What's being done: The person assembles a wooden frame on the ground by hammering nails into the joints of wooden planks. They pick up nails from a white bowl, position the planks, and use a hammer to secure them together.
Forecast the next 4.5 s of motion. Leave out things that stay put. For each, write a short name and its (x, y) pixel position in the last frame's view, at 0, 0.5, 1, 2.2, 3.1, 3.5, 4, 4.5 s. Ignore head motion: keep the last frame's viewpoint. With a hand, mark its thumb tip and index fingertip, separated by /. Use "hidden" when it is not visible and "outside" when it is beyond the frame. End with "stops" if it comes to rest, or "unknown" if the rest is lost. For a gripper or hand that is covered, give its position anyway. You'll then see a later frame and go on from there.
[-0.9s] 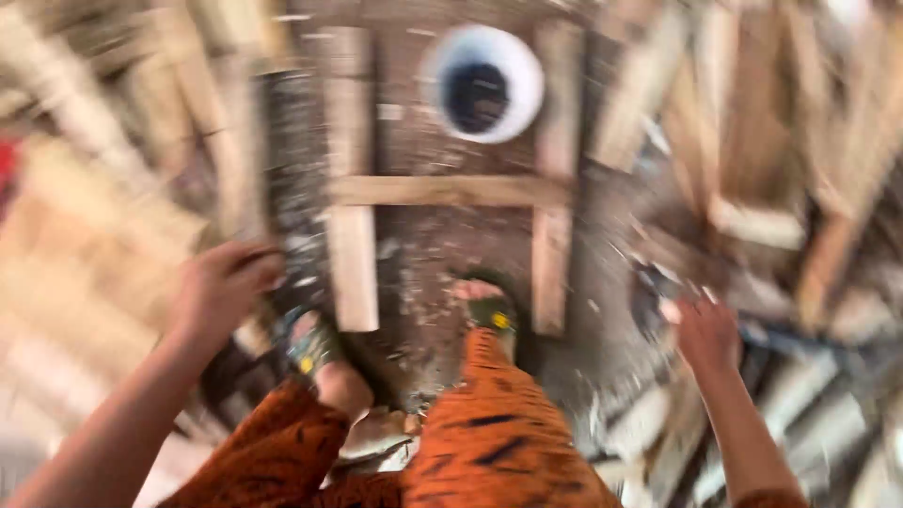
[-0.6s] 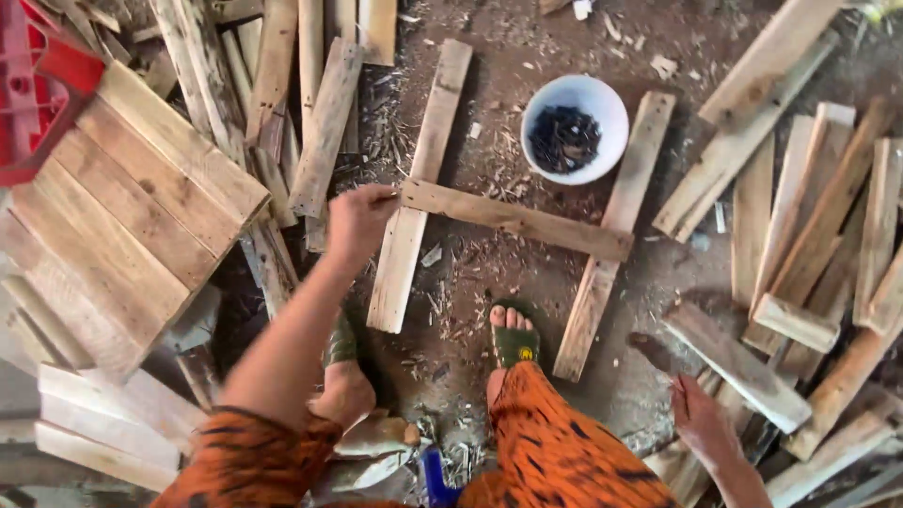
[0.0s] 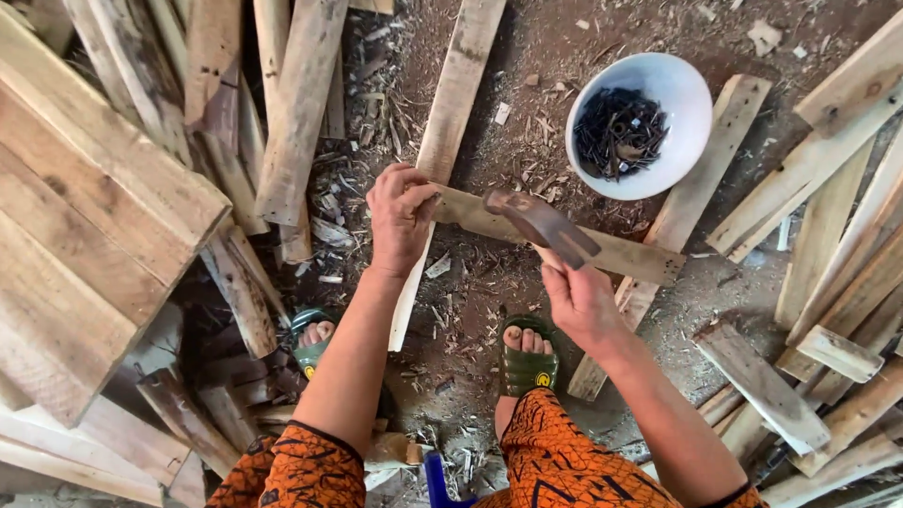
claw hammer with wooden handle: (545, 234) (517, 220) (506, 219) (478, 216) (497, 226) (472, 239) (481, 215) (464, 217)
left hand: (440, 196)/(439, 193) (440, 192)/(440, 187) (442, 192)/(442, 190) (435, 186)/(437, 191) (445, 219)/(402, 173) (442, 221)/(409, 174) stops
right hand: (548, 268)/(547, 272) (523, 257)/(518, 238) (515, 259)/(519, 239) (484, 247)/(491, 249) (495, 265)/(502, 247) (488, 266)/(487, 230) (497, 251)/(487, 220) (484, 252)/(475, 214)

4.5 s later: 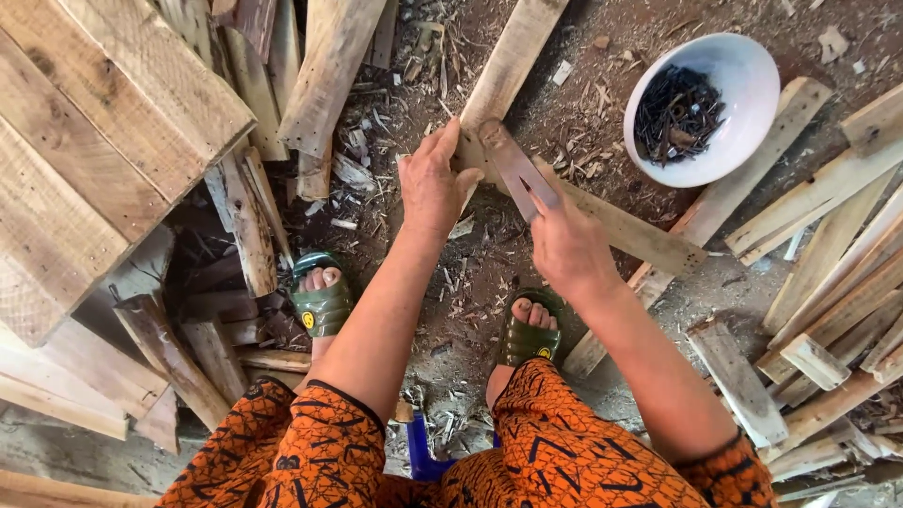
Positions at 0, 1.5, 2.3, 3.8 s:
claw hammer with wooden handle: (519, 174) (525, 166) (608, 277) (650, 232)
right hand: (535, 215)/(531, 173) (524, 209)/(525, 200) (557, 265)/(559, 259) (628, 276)/(637, 243)

